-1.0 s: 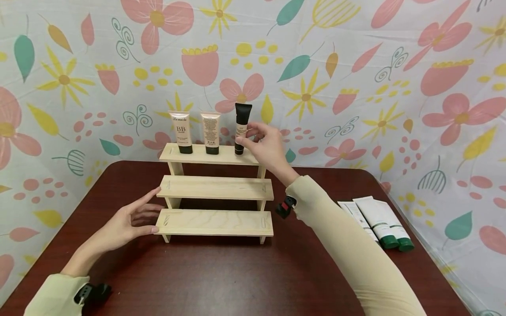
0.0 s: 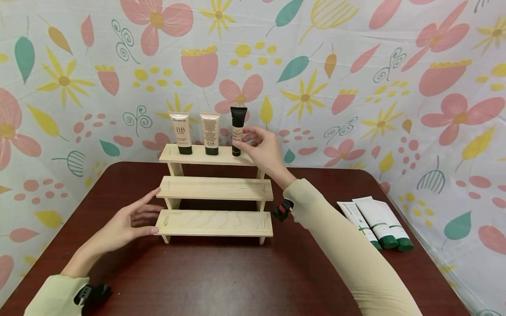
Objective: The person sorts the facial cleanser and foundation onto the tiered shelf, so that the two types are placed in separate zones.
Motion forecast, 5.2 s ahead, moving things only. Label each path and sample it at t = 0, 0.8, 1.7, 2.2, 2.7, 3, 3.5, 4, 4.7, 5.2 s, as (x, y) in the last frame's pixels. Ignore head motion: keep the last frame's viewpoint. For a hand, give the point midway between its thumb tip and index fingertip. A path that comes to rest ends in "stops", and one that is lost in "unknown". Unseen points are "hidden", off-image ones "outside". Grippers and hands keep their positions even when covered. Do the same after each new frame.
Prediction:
white cleanser tube with green cap: (359, 224) (359, 224) (359, 224) (359, 224) (359, 224) (359, 224) (359, 224) (359, 224) (354, 225) (340, 227)
right hand: (246, 136) (259, 150) (288, 171) (304, 182) (319, 188) (330, 193) (357, 206) (366, 222) (359, 224) (343, 223)

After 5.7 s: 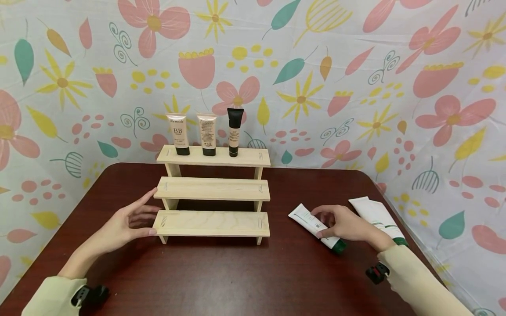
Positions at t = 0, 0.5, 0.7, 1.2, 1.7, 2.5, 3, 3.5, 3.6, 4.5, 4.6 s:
white cleanser tube with green cap: (317, 228) (313, 228) (313, 228) (312, 229) (310, 230) (308, 230) (308, 232) (306, 225) (306, 221) (294, 194) (288, 191)
right hand: (322, 226) (323, 226) (323, 227) (323, 232) (321, 233) (318, 234) (318, 237) (317, 228) (317, 225) (306, 199) (300, 196)

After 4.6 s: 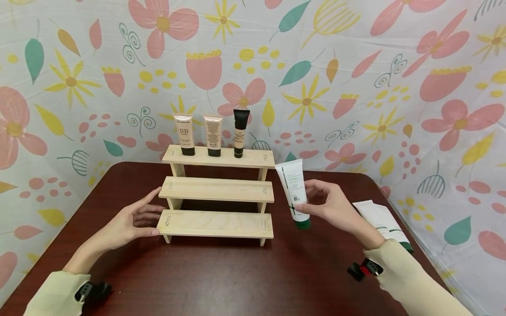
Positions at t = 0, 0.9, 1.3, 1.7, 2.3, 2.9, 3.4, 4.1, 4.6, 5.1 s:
white cleanser tube with green cap: (295, 193) (246, 179) (230, 173) (215, 167) (197, 165) (185, 163) (181, 163) stops
right hand: (304, 198) (254, 184) (238, 178) (224, 172) (206, 170) (194, 167) (190, 167) (191, 169) (192, 170) (202, 176)

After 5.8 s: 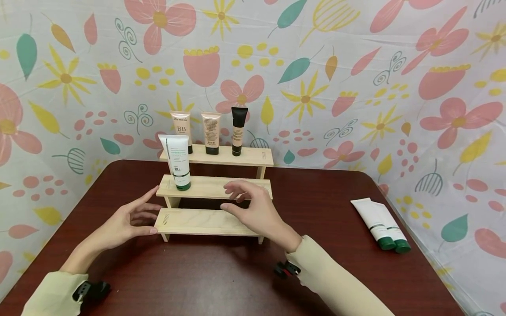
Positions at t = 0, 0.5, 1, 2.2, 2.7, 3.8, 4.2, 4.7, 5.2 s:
white cleanser tube with green cap: (373, 223) (373, 223) (373, 223) (373, 223) (370, 222) (325, 224) (320, 227) (319, 227) (315, 227)
right hand: (231, 197) (271, 209) (315, 207) (382, 220) (379, 222) (334, 224) (332, 221) (328, 223) (322, 226)

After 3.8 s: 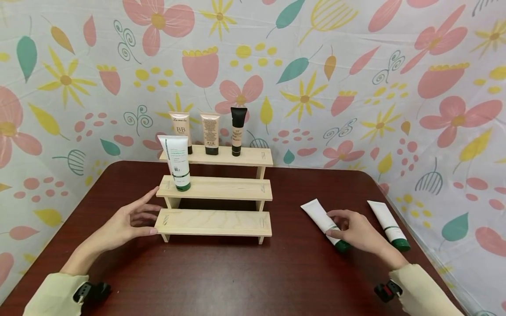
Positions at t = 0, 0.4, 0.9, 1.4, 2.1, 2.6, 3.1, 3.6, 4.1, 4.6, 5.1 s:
white cleanser tube with green cap: (325, 224) (320, 226) (319, 226) (315, 227) (311, 226) (313, 215) (309, 203) (299, 192) (271, 183) (242, 172) (225, 165)
right hand: (335, 224) (332, 221) (329, 223) (322, 225) (319, 231) (321, 218) (318, 207) (306, 196) (277, 188) (247, 178) (230, 169)

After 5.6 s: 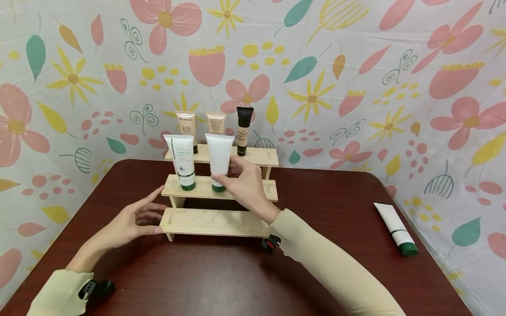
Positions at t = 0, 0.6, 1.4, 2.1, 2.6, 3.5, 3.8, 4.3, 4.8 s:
right hand: (225, 167) (222, 167) (222, 169) (225, 169) (239, 173) (299, 188) (323, 196) (363, 204) (390, 209)

